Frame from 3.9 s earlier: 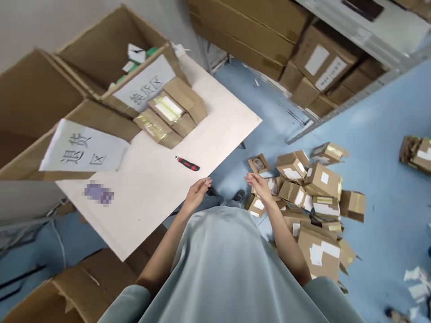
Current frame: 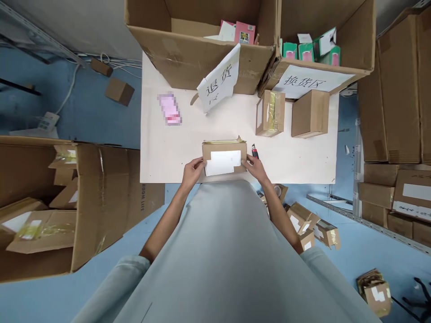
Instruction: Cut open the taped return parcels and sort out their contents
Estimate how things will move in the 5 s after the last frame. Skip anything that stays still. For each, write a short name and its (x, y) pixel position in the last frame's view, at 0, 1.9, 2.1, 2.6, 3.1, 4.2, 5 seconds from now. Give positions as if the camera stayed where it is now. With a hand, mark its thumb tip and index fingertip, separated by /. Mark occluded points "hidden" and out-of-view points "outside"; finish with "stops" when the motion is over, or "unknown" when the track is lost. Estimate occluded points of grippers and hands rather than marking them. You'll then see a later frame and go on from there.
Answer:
yellow-taped parcel with white labels: (224, 158) (233, 153) (240, 154) (228, 155) (214, 158) (224, 153) (224, 153)
plain brown cardboard parcel: (310, 114) (310, 114) (310, 114) (310, 114) (310, 114) (308, 114) (285, 109)
left hand: (206, 162)/(207, 157) (222, 166)/(218, 155) (235, 172)/(235, 159) (216, 168)/(213, 157) (194, 163)/(193, 162) (257, 136)/(261, 125) (255, 135)/(252, 123)
right hand: (241, 161)/(240, 155) (255, 158)/(251, 157) (263, 156)/(260, 157) (247, 158)/(246, 153) (226, 168)/(220, 161) (303, 121)/(318, 122) (275, 128)/(292, 119)

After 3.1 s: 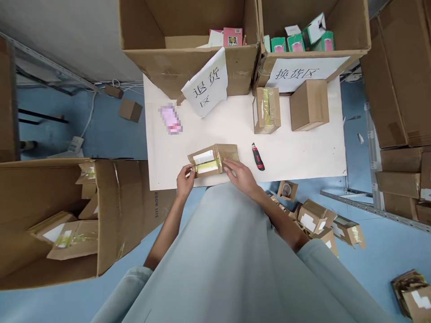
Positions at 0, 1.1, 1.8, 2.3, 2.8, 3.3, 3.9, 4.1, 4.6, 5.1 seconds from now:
yellow-taped parcel with white labels: (213, 161) (223, 155) (223, 155) (226, 156) stops
plain brown cardboard parcel: (309, 105) (307, 103) (280, 103) stops
red and black utility knife: (258, 157) (258, 157) (258, 157) (256, 153) (241, 156) (217, 161) (209, 161) (209, 161) (248, 152) (254, 151)
left hand: (195, 167)/(194, 166) (254, 133)/(258, 122) (252, 133)/(249, 122) (212, 154)/(206, 144) (209, 162)/(206, 156) stops
right hand: (224, 168)/(218, 162) (302, 113)/(318, 111) (273, 123)/(290, 112) (254, 159)/(267, 147) unknown

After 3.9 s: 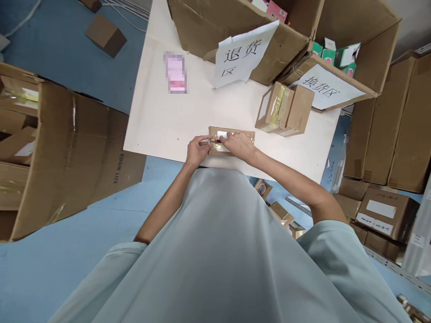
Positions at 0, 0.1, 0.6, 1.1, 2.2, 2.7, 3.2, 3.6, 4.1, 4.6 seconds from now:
yellow-taped parcel with white labels: (230, 141) (230, 141) (230, 142) (230, 142) (206, 144) (211, 143) (215, 139) stops
red and black utility knife: (223, 140) (223, 140) (261, 145) (261, 145) (246, 150) (237, 138) (200, 147) (192, 145) (190, 154) (213, 158)
left hand: (211, 144)/(212, 137) (211, 144)/(212, 137) (211, 144)/(211, 138) (211, 142)/(211, 137) (184, 141)/(183, 138) (196, 137)/(193, 132) (201, 129)/(200, 125) (198, 130)/(201, 125) stops
right hand: (228, 140)/(223, 139) (228, 141)/(223, 140) (260, 144)/(257, 146) (258, 147)/(255, 144) (242, 149)/(236, 148) (234, 139)/(231, 137) (201, 153)/(203, 141) (195, 150)/(199, 140) (191, 160)/(195, 151) (213, 163)/(221, 154)

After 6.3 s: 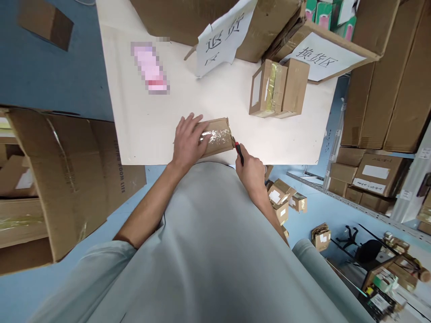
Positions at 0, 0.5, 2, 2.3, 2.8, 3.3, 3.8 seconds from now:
yellow-taped parcel with white labels: (211, 137) (211, 140) (208, 142) (211, 141) (211, 142) (215, 140) (201, 140)
red and black utility knife: (239, 153) (234, 144) (229, 158) (201, 152) (198, 157) (245, 144) (235, 144)
left hand: (212, 135)/(212, 124) (206, 135)/(205, 124) (196, 132)/(194, 127) (199, 132)/(196, 127) (198, 133)/(195, 129) (207, 141)/(210, 130) (190, 148)/(190, 138)
right hand: (240, 157)/(241, 145) (236, 149)/(237, 140) (230, 164)/(231, 149) (198, 155)/(199, 144) (202, 162)/(200, 157) (242, 148)/(240, 141) (231, 137)/(232, 143)

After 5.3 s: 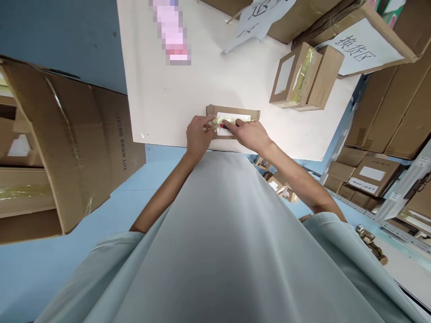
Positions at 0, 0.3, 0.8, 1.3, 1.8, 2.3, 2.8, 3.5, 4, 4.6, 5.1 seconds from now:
red and black utility knife: (228, 126) (225, 125) (235, 125) (258, 128) (262, 128) (260, 131) (258, 134) (257, 133) (259, 132) (256, 131) (263, 144)
left hand: (213, 128)/(215, 117) (212, 128)/(215, 116) (212, 126)/(213, 117) (209, 128)/(211, 118) (209, 129)/(211, 118) (208, 127)/(208, 116) (245, 127)/(242, 117) (256, 121)/(252, 121) (254, 119)/(251, 121) (255, 120)/(251, 122) (252, 122)/(249, 124)
right hand: (235, 130)/(225, 121) (235, 128)/(223, 121) (240, 130)/(232, 122) (257, 132)/(255, 126) (269, 133)/(261, 130) unknown

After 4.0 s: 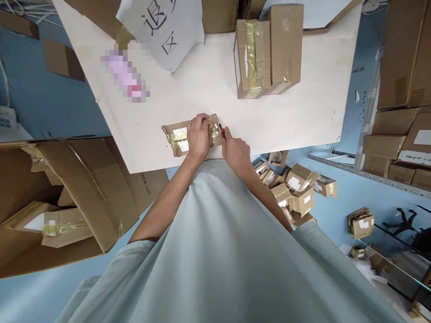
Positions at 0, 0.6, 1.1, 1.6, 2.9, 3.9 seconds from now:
yellow-taped parcel with white labels: (192, 135) (192, 136) (190, 138) (176, 134) (179, 129) (192, 122)
red and black utility knife: (224, 135) (222, 135) (236, 145) (216, 140) (218, 136) (238, 134)
left hand: (213, 124)/(214, 126) (215, 124)/(214, 127) (206, 128)/(207, 130) (161, 130)/(161, 132) (156, 136)/(149, 127) (208, 133)/(218, 123)
right hand: (224, 140)/(227, 129) (219, 141)/(223, 130) (233, 139)/(232, 138) (209, 127)/(211, 134) (213, 125)/(218, 133) (233, 125)/(235, 128)

